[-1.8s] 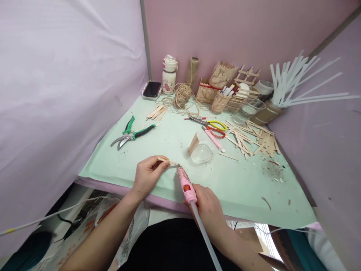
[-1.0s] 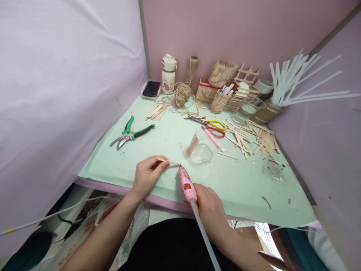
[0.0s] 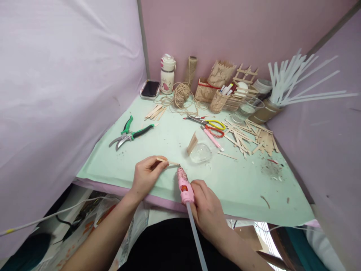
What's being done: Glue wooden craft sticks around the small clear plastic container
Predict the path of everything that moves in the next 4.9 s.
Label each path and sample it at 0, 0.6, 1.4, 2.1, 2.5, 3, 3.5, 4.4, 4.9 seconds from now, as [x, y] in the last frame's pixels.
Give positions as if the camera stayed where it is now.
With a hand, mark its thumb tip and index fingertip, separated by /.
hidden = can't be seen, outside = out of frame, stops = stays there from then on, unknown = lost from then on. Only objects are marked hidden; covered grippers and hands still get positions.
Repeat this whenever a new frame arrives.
pink hot glue gun: [186, 187] [186, 188] [187, 189] [185, 189] [184, 189] [185, 188] [178, 192] [184, 187] [180, 188]
right hand: [189, 195]/[187, 192] [189, 194]/[189, 193] [190, 195]/[189, 192] [187, 196]/[187, 194] [187, 196]/[186, 193] [188, 195]/[187, 192] [183, 199]/[180, 194] [187, 194]/[185, 192] [184, 196]/[181, 193]

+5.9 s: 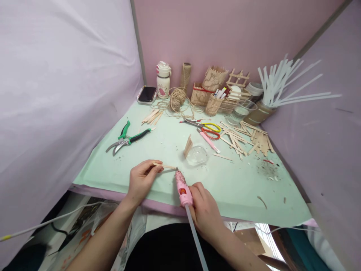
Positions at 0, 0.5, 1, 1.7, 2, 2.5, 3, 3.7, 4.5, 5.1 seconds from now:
pink hot glue gun: [183, 190] [194, 187] [212, 183] [210, 182] [210, 182] [218, 178] [220, 179] [226, 181] [221, 171] [255, 165]
wooden craft stick: [165, 166] [160, 163] [164, 165] [174, 176] [173, 179] [157, 174] [162, 170] [171, 176] [183, 184] [179, 179]
left hand: [160, 165]/[162, 167] [152, 163]/[155, 162] [157, 160]/[160, 161] [181, 164]/[179, 165] [183, 167]/[177, 170] [167, 160]/[165, 163] [168, 160]/[169, 158] [156, 140]/[156, 145] [193, 175]/[197, 172] [185, 168]/[187, 167]
right hand: [187, 197]/[184, 196] [195, 196]/[192, 191] [220, 185]/[198, 188] [219, 175]/[204, 187] [218, 175]/[203, 188] [226, 172]/[209, 183] [230, 175]/[209, 183] [228, 182]/[213, 187] [202, 172]/[204, 169] [235, 166]/[234, 168]

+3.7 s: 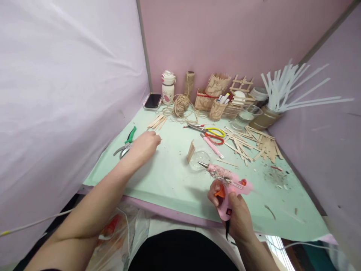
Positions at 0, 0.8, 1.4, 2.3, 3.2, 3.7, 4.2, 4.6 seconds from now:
pink hot glue gun: [229, 187] [225, 176] [260, 172] [200, 186] [194, 182] stops
wooden craft stick: [174, 180] [185, 188] [182, 183] [166, 161] [167, 163] stops
left hand: [161, 144]/[161, 149] [196, 179]/[200, 177] [188, 172]/[191, 171] [163, 158]/[168, 156] [165, 164]/[163, 162] stops
right hand: [231, 188]/[216, 192] [205, 177]/[207, 173] [239, 172]/[239, 174] [193, 191]/[189, 190] [190, 186]/[183, 191] stops

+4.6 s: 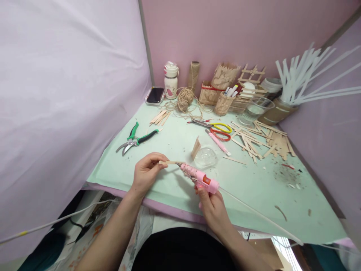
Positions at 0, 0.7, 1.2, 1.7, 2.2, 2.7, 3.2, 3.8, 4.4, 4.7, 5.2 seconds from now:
pink hot glue gun: [201, 180] [204, 179] [207, 178] [210, 178] [213, 179] [210, 178] [210, 177] [210, 176] stops
wooden craft stick: [170, 163] [171, 162] [172, 162] [172, 163] [179, 170] stops
left hand: [168, 163]/[166, 162] [167, 163]/[165, 162] [166, 163]/[163, 161] [166, 164]/[163, 163] [167, 177]/[176, 179] [169, 183]/[179, 182] stops
right hand: [197, 186]/[190, 189] [201, 183]/[193, 188] [204, 182]/[197, 181] unknown

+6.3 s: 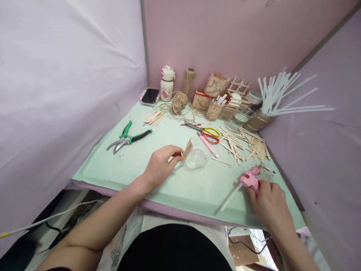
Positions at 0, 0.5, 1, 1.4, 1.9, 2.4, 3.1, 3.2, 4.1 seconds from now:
pink hot glue gun: [251, 179] [245, 180] [249, 193] stops
wooden craft stick: [176, 156] [184, 154] [191, 151] [191, 158] [197, 164] [195, 163] [196, 162] stops
left hand: [183, 155]/[184, 155] [188, 154]/[188, 153] [189, 154]/[191, 147] [180, 147]/[196, 139] [190, 149]/[191, 155] stops
right hand: [248, 185]/[254, 185] [245, 182]/[252, 177] [193, 150]/[195, 154] [199, 152]/[201, 158] [206, 160]/[208, 164] [203, 160]/[206, 165] [203, 158]/[206, 163] stops

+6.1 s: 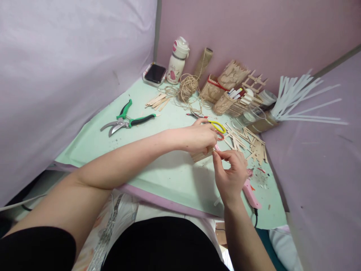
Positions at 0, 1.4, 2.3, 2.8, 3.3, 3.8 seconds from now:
wooden craft stick: [204, 157] [219, 139] [218, 145] stops
small clear plastic container with sticks glued on: [201, 154] [213, 146] [214, 150] stops
left hand: [205, 147]/[207, 152] [218, 133]/[209, 135] [218, 140]/[209, 139] [216, 134]/[209, 130] [210, 128]/[206, 129] [210, 128]/[205, 128]
right hand: [215, 152]/[216, 157] [232, 158]/[232, 154] [234, 160]/[230, 158] [231, 160]/[227, 159] [231, 160]/[228, 160] [228, 162]/[227, 160]

